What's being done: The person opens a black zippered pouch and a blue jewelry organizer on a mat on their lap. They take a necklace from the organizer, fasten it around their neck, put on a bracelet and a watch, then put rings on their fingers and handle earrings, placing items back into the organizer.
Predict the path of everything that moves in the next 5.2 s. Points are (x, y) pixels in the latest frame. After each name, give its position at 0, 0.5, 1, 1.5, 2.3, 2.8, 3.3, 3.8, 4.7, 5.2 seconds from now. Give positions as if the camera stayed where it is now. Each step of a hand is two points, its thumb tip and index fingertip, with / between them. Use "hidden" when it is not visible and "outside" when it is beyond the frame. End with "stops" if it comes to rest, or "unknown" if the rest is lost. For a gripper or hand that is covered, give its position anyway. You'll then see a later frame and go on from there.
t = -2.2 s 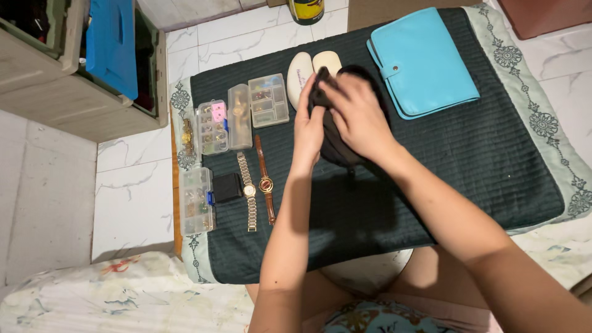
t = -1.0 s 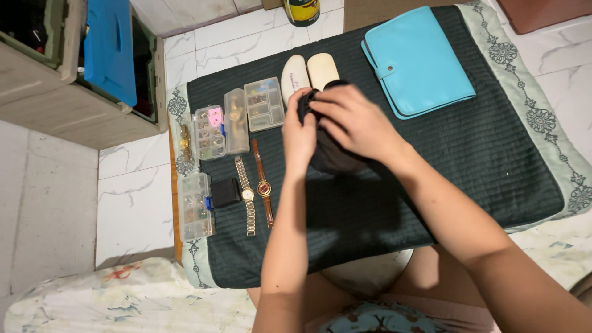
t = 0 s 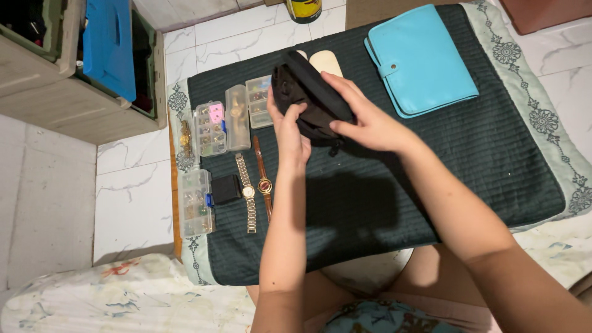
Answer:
black zippered case: (313, 98) (309, 90) (315, 88) (308, 93) (334, 105) (315, 112) (312, 101) (309, 97) (316, 96) (343, 115)
left hand: (302, 106)/(274, 82) (321, 106)/(273, 73) (311, 104)/(268, 76) (307, 103)/(271, 80) (289, 96)/(292, 108) (275, 96)/(279, 78) (262, 94)/(271, 87) (278, 93)/(259, 78) (283, 97)/(270, 89) (332, 103)/(328, 97)
right hand: (334, 127)/(324, 76) (322, 116)/(331, 82) (339, 101)/(356, 55) (318, 123)/(328, 75) (348, 93)/(342, 70) (328, 155)/(311, 102) (356, 90)/(355, 86) (344, 96)/(353, 98) (343, 113)/(355, 101) (333, 108)/(333, 97)

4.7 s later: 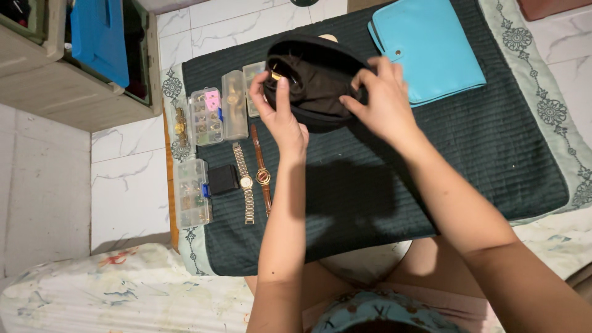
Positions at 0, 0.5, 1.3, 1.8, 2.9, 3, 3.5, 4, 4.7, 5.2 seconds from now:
black zippered case: (316, 83) (345, 103) (334, 92) (332, 94) (311, 94) (314, 95) (306, 101) (307, 98) (286, 96) (285, 101)
left hand: (282, 84)/(268, 75) (334, 90)/(330, 85) (329, 89)/(305, 66) (320, 89)/(305, 69) (272, 83)/(267, 71) (277, 83)/(272, 72) (264, 92)/(255, 81) (262, 87)/(257, 71) (243, 100)/(236, 87) (244, 99)/(234, 86)
right hand: (344, 102)/(357, 88) (334, 96)/(335, 85) (334, 109)/(330, 73) (335, 116)/(325, 86) (328, 105)/(325, 73) (332, 98)/(331, 71) (331, 137)/(314, 82) (345, 119)/(329, 88) (328, 101)/(327, 94) (326, 109)/(316, 79)

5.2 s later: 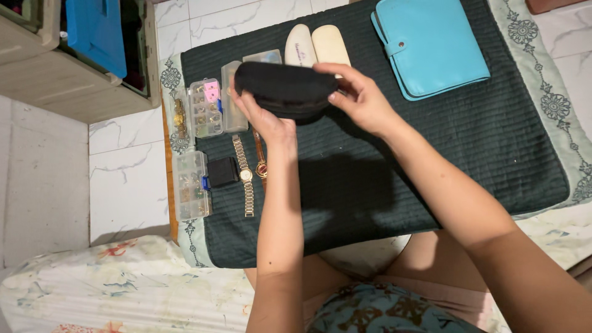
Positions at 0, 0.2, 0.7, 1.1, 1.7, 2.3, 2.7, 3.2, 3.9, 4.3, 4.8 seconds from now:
black zippered case: (286, 91) (287, 94) (304, 80) (310, 83) (338, 95) (322, 93) (314, 89) (306, 90) (348, 91) (355, 104) (367, 126)
left hand: (244, 88)/(234, 74) (245, 92)/(233, 77) (269, 77)/(265, 51) (310, 83)/(297, 56) (346, 109)/(331, 60) (316, 80)/(312, 59) (295, 71)/(313, 63) (298, 72)/(295, 57) (359, 125)/(340, 60) (360, 136)/(345, 69) (363, 153)/(366, 111)
right hand: (328, 100)/(318, 68) (321, 121)/(313, 78) (325, 118)/(335, 58) (324, 103)/(328, 60) (348, 71)/(346, 48) (350, 85)/(334, 48) (341, 120)/(324, 59) (319, 133)/(323, 61) (378, 46)/(354, 62) (369, 59)/(361, 68) (389, 38)/(389, 45)

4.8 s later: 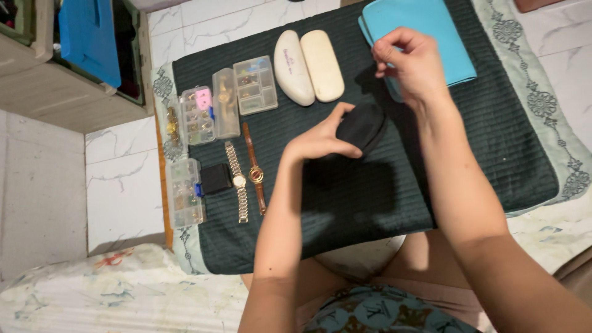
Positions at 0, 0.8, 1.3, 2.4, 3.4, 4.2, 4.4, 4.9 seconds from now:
black zippered case: (360, 130) (329, 118) (334, 124) (324, 111) (289, 102) (301, 76) (327, 46) (357, 52)
left hand: (356, 156)/(358, 114) (332, 145)/(329, 82) (335, 151)/(338, 84) (341, 122)/(317, 63) (269, 73)/(290, 73) (275, 81)/(272, 58) (315, 81)/(291, 46) (335, 103)/(335, 72)
right hand: (376, 43)/(377, 49) (342, 84)/(336, 87) (350, 79)/(346, 89) (347, 77)/(361, 64) (315, 129)/(325, 115) (309, 121)/(323, 59) (337, 72)/(357, 36) (359, 56)/(380, 44)

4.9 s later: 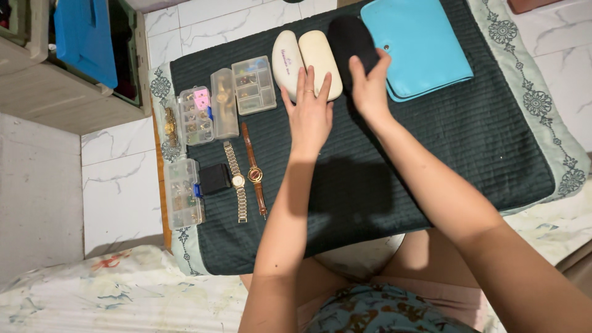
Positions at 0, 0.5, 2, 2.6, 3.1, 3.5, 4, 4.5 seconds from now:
black zippered case: (352, 53) (349, 50) (379, 128) stops
blue jewelry organizer: (416, 45) (416, 45) (354, 168) (348, 159) (351, 158) (358, 169) (348, 133) (342, 134)
left hand: (331, 104)/(330, 72) (325, 105)/(328, 78) (318, 180)/(306, 159) (347, 196)/(336, 158) (336, 204)/(336, 159) (325, 177)/(333, 156) (297, 84)/(298, 86) (281, 63)/(289, 73)
right hand: (354, 57)/(375, 45) (347, 63)/(375, 42) (368, 196)/(350, 174) (351, 197)/(355, 176) (355, 217)/(362, 211) (361, 225)/(363, 224) (361, 203)/(366, 201) (355, 210)/(355, 203)

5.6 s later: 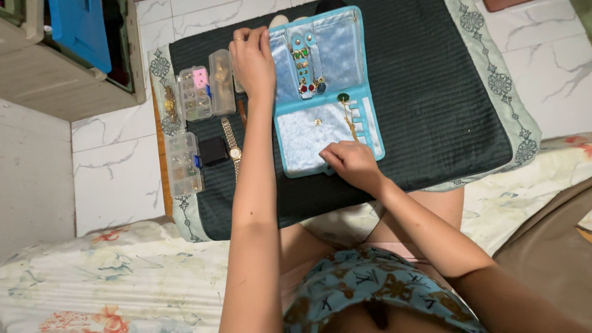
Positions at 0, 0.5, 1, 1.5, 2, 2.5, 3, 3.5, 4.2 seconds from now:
blue jewelry organizer: (321, 97) (317, 110) stops
gold chain necklace: (349, 118) (349, 118) (350, 132) (353, 134) (350, 135) (352, 137) (351, 139) (353, 140) (349, 142)
left hand: (266, 34)/(265, 31) (274, 85)/(272, 68) (327, 134)/(332, 123) (330, 139)/(334, 129) (344, 141)/(348, 132) (350, 143)/(347, 141) (334, 154)/(331, 155) (347, 158)/(339, 163) (343, 117)/(339, 121)
right hand: (323, 154)/(325, 155) (353, 127)/(351, 122) (350, 143)/(359, 131) (365, 120)/(364, 120) (354, 150)/(355, 139) (359, 141)/(360, 138) (353, 155)/(354, 144) (364, 146)/(365, 144) (363, 141)/(358, 140)

